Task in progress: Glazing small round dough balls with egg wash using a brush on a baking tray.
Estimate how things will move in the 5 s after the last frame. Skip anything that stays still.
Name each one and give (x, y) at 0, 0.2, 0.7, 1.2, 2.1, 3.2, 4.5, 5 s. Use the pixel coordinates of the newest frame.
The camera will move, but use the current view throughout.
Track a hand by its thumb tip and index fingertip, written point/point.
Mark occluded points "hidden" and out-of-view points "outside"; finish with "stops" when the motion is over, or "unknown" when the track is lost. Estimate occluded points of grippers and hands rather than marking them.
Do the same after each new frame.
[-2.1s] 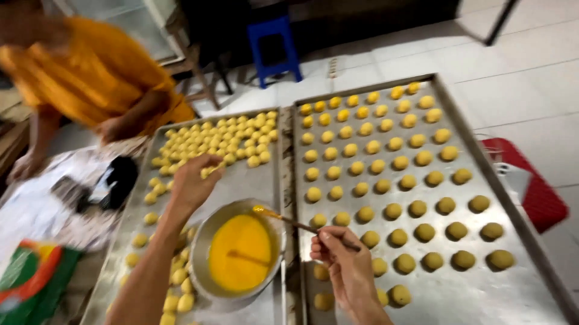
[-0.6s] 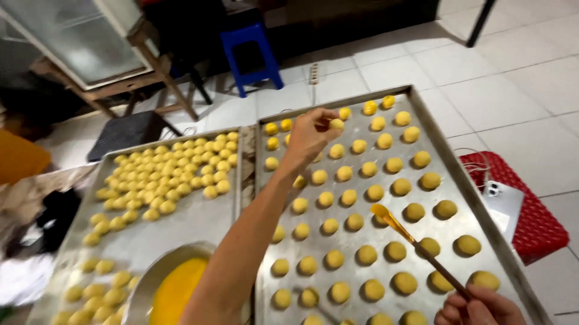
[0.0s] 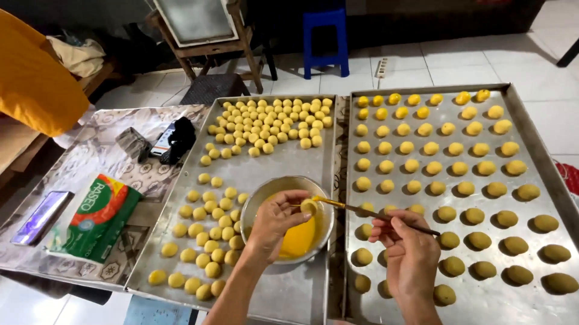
wooden-handled glazing brush: (376, 215) (370, 215) (362, 220) (362, 217) (369, 221) (369, 225) (361, 236) (357, 238)
small yellow dough ball: (308, 208) (298, 211) (285, 207) (287, 206) (293, 206) (299, 201) stops
left hand: (311, 214)/(308, 196) (306, 217)/(306, 198) (292, 215)/(292, 197) (291, 217)/(295, 197) (291, 214)/(298, 197) (301, 212)/(295, 196) (292, 209)/(291, 197) (292, 208)/(289, 196)
right hand: (397, 220)/(390, 215) (389, 223)/(382, 217) (385, 227)/(377, 222) (383, 223)/(374, 217) (389, 228)/(382, 220) (383, 233)/(375, 224) (365, 245)/(361, 235) (363, 248)/(357, 237)

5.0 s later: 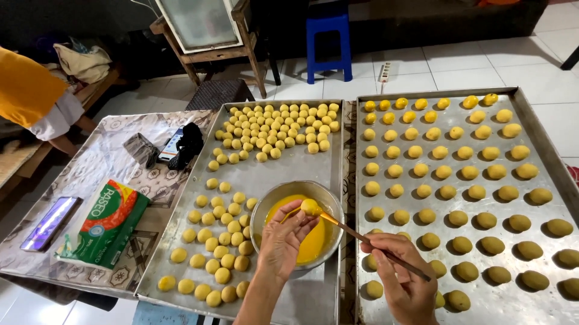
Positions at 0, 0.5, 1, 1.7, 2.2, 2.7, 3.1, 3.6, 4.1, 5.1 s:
wooden-handled glazing brush: (372, 244) (370, 245) (372, 246) (373, 247) (377, 245) (375, 240) (337, 228) (369, 208) (376, 215) (372, 226)
small yellow dough ball: (309, 207) (308, 207) (310, 208) (311, 209) (312, 211) (306, 210) (290, 212) (292, 215) (304, 226) (306, 230)
left hand: (304, 214)/(300, 202) (303, 216)/(300, 200) (307, 219)/(303, 202) (309, 220)/(297, 197) (311, 221)/(301, 201) (303, 219)/(296, 200) (287, 222)/(281, 202) (286, 223)/(284, 207) (296, 228)/(297, 214) (297, 225)/(300, 215)
right hand: (378, 255)/(371, 243) (374, 257)/(367, 245) (376, 257)/(369, 247) (377, 259)/(370, 249) (379, 254)/(371, 244) (380, 247)/(374, 235) (337, 233)/(326, 225) (379, 210)/(375, 208) (392, 219)/(387, 213) (386, 231)/(379, 229)

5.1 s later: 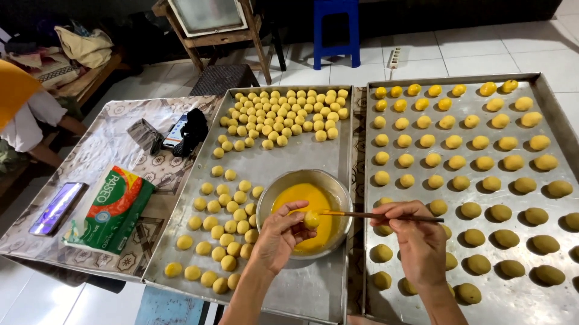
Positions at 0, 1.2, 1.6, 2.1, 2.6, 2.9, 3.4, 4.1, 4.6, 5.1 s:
wooden-handled glazing brush: (380, 216) (378, 240) (370, 240) (374, 242) (378, 243) (377, 252) (365, 258) (355, 253) (340, 221) (380, 200)
small yellow dough ball: (311, 219) (318, 209) (314, 208) (314, 211) (314, 209) (314, 207) (310, 205) (309, 203) (292, 203) (295, 206)
left hand: (302, 213)/(305, 203) (317, 217)/(311, 197) (313, 217)/(306, 198) (305, 211)/(307, 200) (308, 215)/(309, 201) (306, 213)/(307, 200) (304, 211)/(303, 197) (303, 209)/(302, 195) (283, 210)/(284, 193) (286, 210)/(286, 195)
right hand: (395, 221)/(387, 219) (383, 251)/(375, 243) (377, 254)/(368, 249) (382, 255)/(371, 251) (387, 256)/(375, 253) (383, 263)/(373, 260) (370, 272)/(360, 267) (359, 266)/(351, 261) (338, 224)/(330, 218) (389, 199)/(387, 198)

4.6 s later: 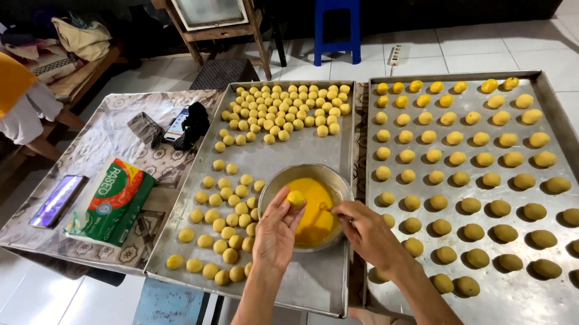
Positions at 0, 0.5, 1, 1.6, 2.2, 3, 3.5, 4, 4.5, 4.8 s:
wooden-handled glazing brush: (344, 217) (383, 197) (389, 212) (369, 235) (374, 247) (387, 235) (391, 225) (394, 232) (398, 228) (398, 233)
small yellow dough ball: (296, 199) (298, 202) (307, 200) (308, 197) (308, 196) (312, 202) (312, 210) (308, 206) (310, 209) (314, 208)
left hand: (287, 205)/(287, 189) (290, 205)/(290, 191) (301, 205)/(298, 191) (302, 203)/(298, 190) (302, 202)/(298, 189) (302, 205)/(304, 189) (303, 210)/(308, 192) (299, 206)/(304, 188) (301, 208)/(305, 189) (307, 209)/(308, 190)
right hand: (341, 219)/(333, 214) (392, 196)/(391, 195) (399, 220)/(400, 213) (380, 251)/(376, 244) (379, 259)/(373, 252) (394, 244)/(389, 241) (398, 233)/(393, 230) (403, 240)/(400, 238) (408, 235)/(403, 232) (405, 243)/(403, 239)

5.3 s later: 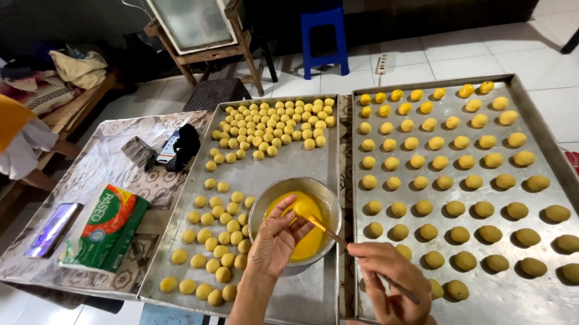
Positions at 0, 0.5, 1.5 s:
wooden-handled glazing brush: (362, 256) (356, 250) (568, 241)
small yellow dough ball: (302, 209) (307, 210) (415, 113)
left hand: (294, 215)/(293, 198) (301, 214)/(297, 196) (408, 116)/(407, 103)
right hand: (366, 268)/(361, 264) (360, 260)/(354, 256) outside

